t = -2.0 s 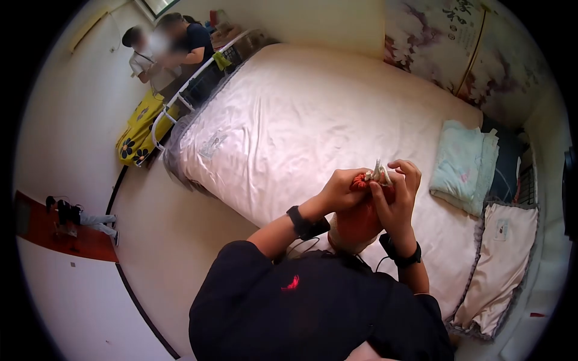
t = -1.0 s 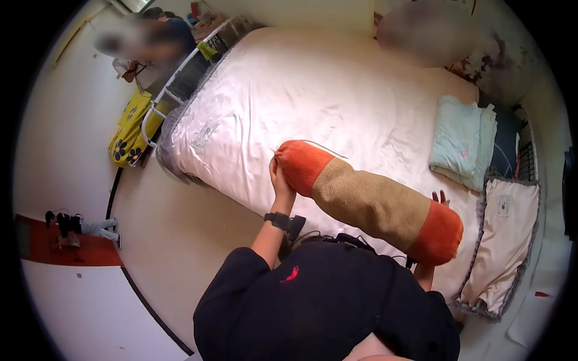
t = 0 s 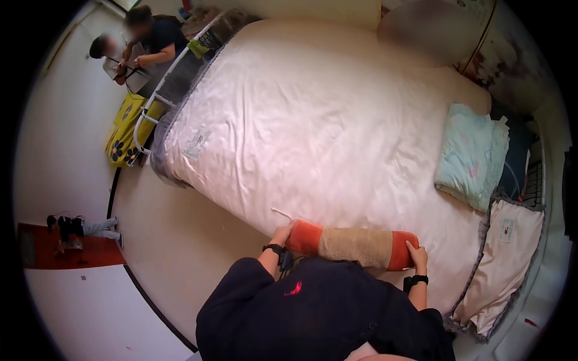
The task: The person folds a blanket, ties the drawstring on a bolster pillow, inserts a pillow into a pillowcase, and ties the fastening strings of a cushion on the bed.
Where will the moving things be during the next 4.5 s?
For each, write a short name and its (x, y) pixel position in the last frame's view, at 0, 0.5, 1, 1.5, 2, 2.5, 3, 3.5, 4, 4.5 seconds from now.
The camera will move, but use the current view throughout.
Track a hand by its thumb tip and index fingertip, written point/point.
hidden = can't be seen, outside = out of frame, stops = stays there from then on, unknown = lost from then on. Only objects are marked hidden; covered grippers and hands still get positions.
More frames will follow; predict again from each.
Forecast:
orange and tan bolster pillow: (355, 245) (355, 250) (353, 223) (343, 208) (395, 244) (370, 278) (377, 260) (363, 222) (367, 247) (365, 249)
left hand: (295, 217)/(295, 226) (295, 230)/(299, 236) (270, 184)/(277, 184) (208, 151)/(214, 150) (277, 161)/(263, 140) (356, 283)/(379, 263) (343, 285)/(346, 273) (350, 253)/(343, 245) (361, 284)/(357, 273) (347, 285)/(351, 273)
right hand: (408, 242)/(419, 248) (404, 259)/(403, 264) (423, 240)/(418, 233) (449, 226)/(441, 217) (453, 248)/(455, 246) (376, 284)/(381, 287) (350, 288)/(362, 282) (362, 252)/(355, 258) (364, 279)/(374, 274) (356, 272)/(360, 275)

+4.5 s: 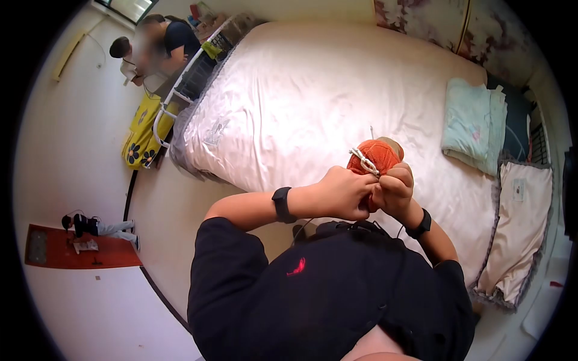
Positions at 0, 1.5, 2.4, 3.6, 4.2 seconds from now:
orange and tan bolster pillow: (377, 160) (361, 172) (370, 192) (364, 205) (366, 207)
left hand: (366, 205)/(369, 192) (344, 168)/(320, 163) (366, 182)/(368, 136) (357, 160)/(364, 155) (364, 172)/(368, 163)
right hand: (373, 184)/(377, 180) (368, 209)/(384, 132) (376, 173)/(381, 164) (373, 178)/(367, 169) (376, 176)/(372, 165)

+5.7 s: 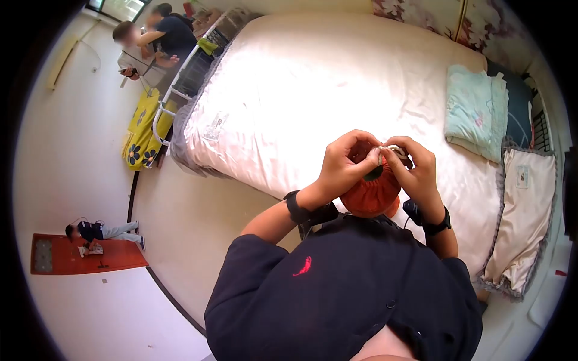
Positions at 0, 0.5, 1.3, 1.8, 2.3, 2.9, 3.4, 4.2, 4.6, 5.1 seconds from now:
orange and tan bolster pillow: (372, 190) (370, 191) (376, 196) (375, 198) (369, 193) (374, 196) (392, 169) (387, 165) (388, 204) (379, 207)
left hand: (375, 153)/(377, 144) (377, 157)/(380, 152) (376, 163)/(382, 160) (390, 176)/(392, 161) (360, 146)/(367, 154) (375, 142)/(379, 154) (384, 180)/(381, 141) (306, 174)/(306, 171) (327, 185)/(319, 181) (320, 189)/(314, 191)
right hand: (386, 153)/(387, 144) (386, 154)/(386, 150) (386, 159)/(387, 158) (393, 157)/(394, 151) (380, 194)/(379, 156) (375, 189)/(377, 162) (411, 150)/(417, 144) (480, 171)/(475, 162) (448, 209)/(443, 211) (445, 213)/(445, 216)

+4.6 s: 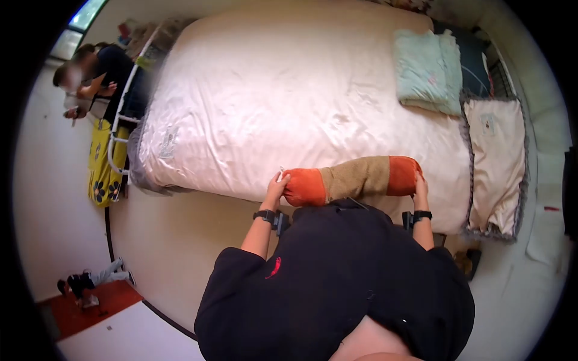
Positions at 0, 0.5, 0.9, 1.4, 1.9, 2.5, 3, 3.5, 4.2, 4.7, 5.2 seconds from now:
orange and tan bolster pillow: (355, 179) (346, 183) (346, 187) (405, 160) (433, 183) (503, 58) (494, 67) stops
pink satin pillow with gray ruffles: (495, 165) (495, 165) (495, 165) (495, 165) (495, 165) (495, 165) (495, 157) (492, 152) (469, 164) (445, 165) (468, 164)
left hand: (289, 175)/(280, 172) (283, 181)/(278, 184) (283, 180)/(285, 180) (355, 172)/(357, 170) (396, 200)/(397, 201) (482, 121)/(477, 120) (434, 171)/(434, 171) (416, 182)/(416, 182) (426, 173)/(414, 170) (421, 180)/(420, 183) (414, 154)/(413, 159)
right hand: (417, 171)/(413, 173) (415, 175)/(415, 178) (404, 185)/(401, 189) (475, 132)/(473, 134) (495, 161)/(493, 161) unknown

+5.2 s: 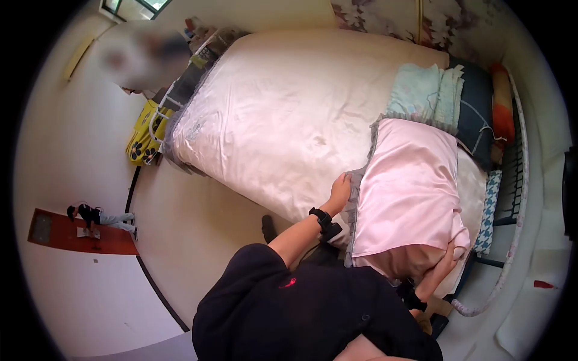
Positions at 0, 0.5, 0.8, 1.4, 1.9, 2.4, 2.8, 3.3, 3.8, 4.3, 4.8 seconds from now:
pink satin pillow with gray ruffles: (411, 194) (336, 174) (340, 166) (341, 162) (341, 162) (341, 162) (350, 162) (350, 163) (343, 160) (337, 162) (341, 167)
left hand: (348, 174)/(350, 180) (250, 165)/(264, 174) (303, 195)/(308, 199) (391, 249)/(400, 236) (391, 243)/(396, 234) (380, 212)/(386, 194) (363, 195)/(369, 181) (345, 205)/(347, 200) (351, 220)/(344, 200) (339, 208)/(340, 201) (342, 211)/(344, 194)
right hand: (454, 240)/(455, 236) (433, 171)/(446, 149) (409, 178)/(420, 168) (375, 161)/(377, 144) (388, 161)/(383, 157) (405, 196)/(402, 191) (400, 219)/(396, 216) (376, 205)/(381, 204) (355, 198)/(355, 198) (356, 198)/(358, 194) (368, 222)/(374, 225)

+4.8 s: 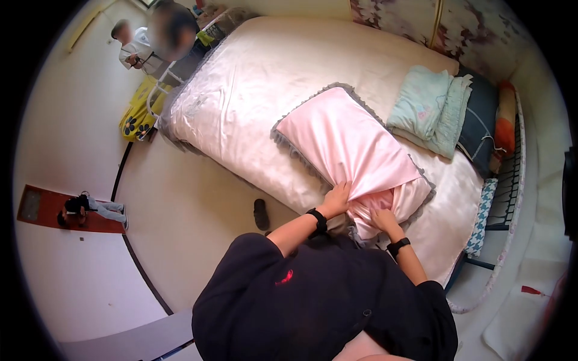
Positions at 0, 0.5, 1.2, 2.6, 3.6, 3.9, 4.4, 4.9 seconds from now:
pink satin pillow with gray ruffles: (352, 155) (360, 158) (356, 165) (341, 169) (348, 151) (353, 172) stops
left hand: (347, 200)/(350, 182) (375, 217)/(381, 210) (339, 203)/(334, 203) (321, 214)/(317, 212) (316, 187)/(309, 177) (317, 231)/(317, 228) (350, 164)/(345, 147) (288, 215)/(273, 207)
right hand: (370, 213)/(374, 216) (371, 219)/(373, 219) (401, 191)/(408, 174) (377, 197)/(378, 192) (397, 188)/(398, 180) (391, 224)/(391, 218) (364, 164)/(364, 146) (409, 201)/(416, 187)

